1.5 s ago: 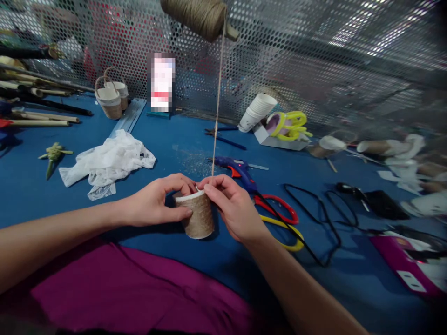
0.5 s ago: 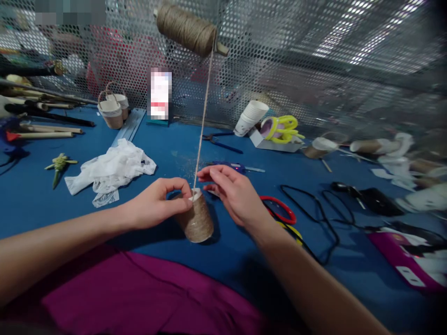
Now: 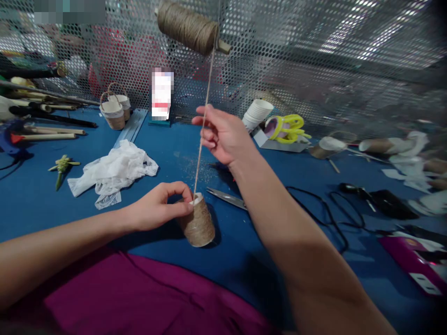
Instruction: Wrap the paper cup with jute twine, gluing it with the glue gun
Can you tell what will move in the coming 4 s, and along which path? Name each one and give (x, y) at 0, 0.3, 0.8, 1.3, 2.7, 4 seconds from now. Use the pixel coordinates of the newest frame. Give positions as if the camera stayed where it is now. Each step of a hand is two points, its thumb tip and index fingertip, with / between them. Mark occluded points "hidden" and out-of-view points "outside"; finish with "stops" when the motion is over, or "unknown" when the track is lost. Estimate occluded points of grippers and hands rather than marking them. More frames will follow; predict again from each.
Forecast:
twine-wrapped paper cup: (198, 221) (197, 220) (195, 239) (200, 215) (197, 201) (199, 202)
blue hot glue gun: (239, 173) (239, 173) (239, 173) (239, 173) (255, 210) (259, 210)
spool of jute twine: (188, 28) (188, 19) (207, 34) stops
left hand: (195, 207)/(187, 210) (194, 205)/(187, 207) (196, 222)/(189, 224) (194, 203)/(187, 207) (192, 193)/(187, 199) (192, 197)/(187, 199)
right hand: (205, 105)/(199, 111) (214, 147)/(203, 146) (207, 208)/(198, 217) (256, 157)/(253, 170) (242, 220)/(228, 222) (244, 219)/(237, 221)

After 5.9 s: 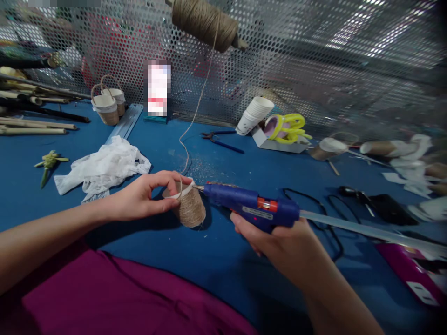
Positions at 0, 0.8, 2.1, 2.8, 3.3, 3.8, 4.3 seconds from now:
blue hot glue gun: (253, 205) (252, 213) (249, 201) (247, 219) (252, 204) (244, 196) (245, 172)
right hand: (238, 216)/(239, 230) (231, 223)/(240, 238) (247, 217)/(223, 216) (226, 227)/(232, 237) (237, 217)/(237, 229) (227, 206)/(241, 229) (236, 178)/(240, 187)

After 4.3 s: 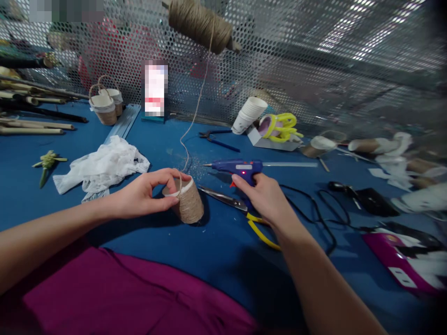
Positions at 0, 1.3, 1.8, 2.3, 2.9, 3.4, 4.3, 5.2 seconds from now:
twine-wrapped paper cup: (189, 201) (190, 209) (190, 216) (191, 219) (191, 222) (195, 221) (185, 225) (185, 220)
left hand: (179, 199)/(171, 200) (180, 202)/(175, 205) (183, 205)/(175, 209) (184, 206)/(174, 208) (177, 206)/(173, 207) (176, 201)/(175, 202) (186, 212)/(177, 213) (184, 208)/(180, 212)
right hand: (233, 175)/(237, 184) (200, 178)/(207, 187) (203, 185)/(211, 194) (203, 185)/(207, 191) (203, 183)/(204, 190) (210, 181)/(213, 190) (194, 199)/(201, 206) (192, 201)/(197, 210)

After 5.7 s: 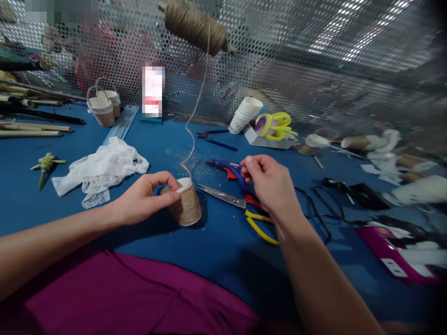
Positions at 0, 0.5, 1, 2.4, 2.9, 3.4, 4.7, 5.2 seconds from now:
blue hot glue gun: (231, 169) (231, 169) (233, 170) (239, 197) (241, 197) hidden (243, 194) (241, 189)
right hand: (245, 157)/(241, 165) (225, 168)/(229, 177) (237, 179)/(239, 175) (223, 209)/(223, 213) (234, 209)/(219, 214) unknown

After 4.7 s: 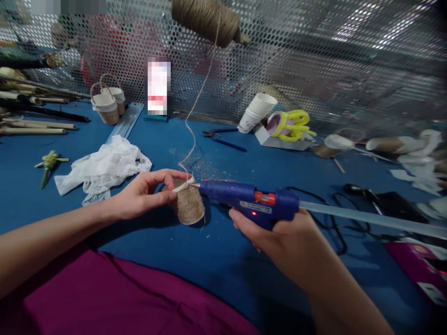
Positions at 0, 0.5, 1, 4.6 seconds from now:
right hand: (238, 207)/(233, 216) (241, 210)/(224, 216) (234, 211)/(244, 231) unknown

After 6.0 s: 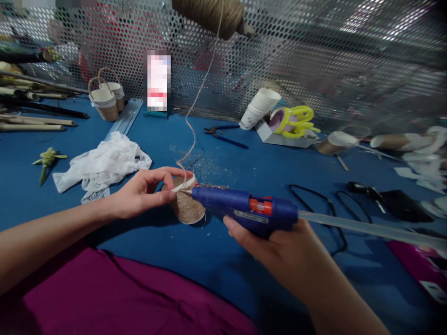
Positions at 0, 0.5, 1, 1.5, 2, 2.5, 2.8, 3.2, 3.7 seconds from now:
twine-wrapped paper cup: (188, 201) (189, 201) (188, 201) (187, 201) (187, 206) (190, 214) (190, 220) (191, 226) (192, 228)
blue hot glue gun: (247, 207) (246, 196) (246, 187) (241, 163) (239, 170) stops
left hand: (179, 193)/(169, 199) (179, 193)/(168, 199) (179, 193)/(168, 198) (179, 194)/(169, 198) (180, 205)/(174, 209) (181, 202)/(174, 207) (183, 203)/(175, 208) (181, 205)/(175, 208) (177, 203)/(175, 209)

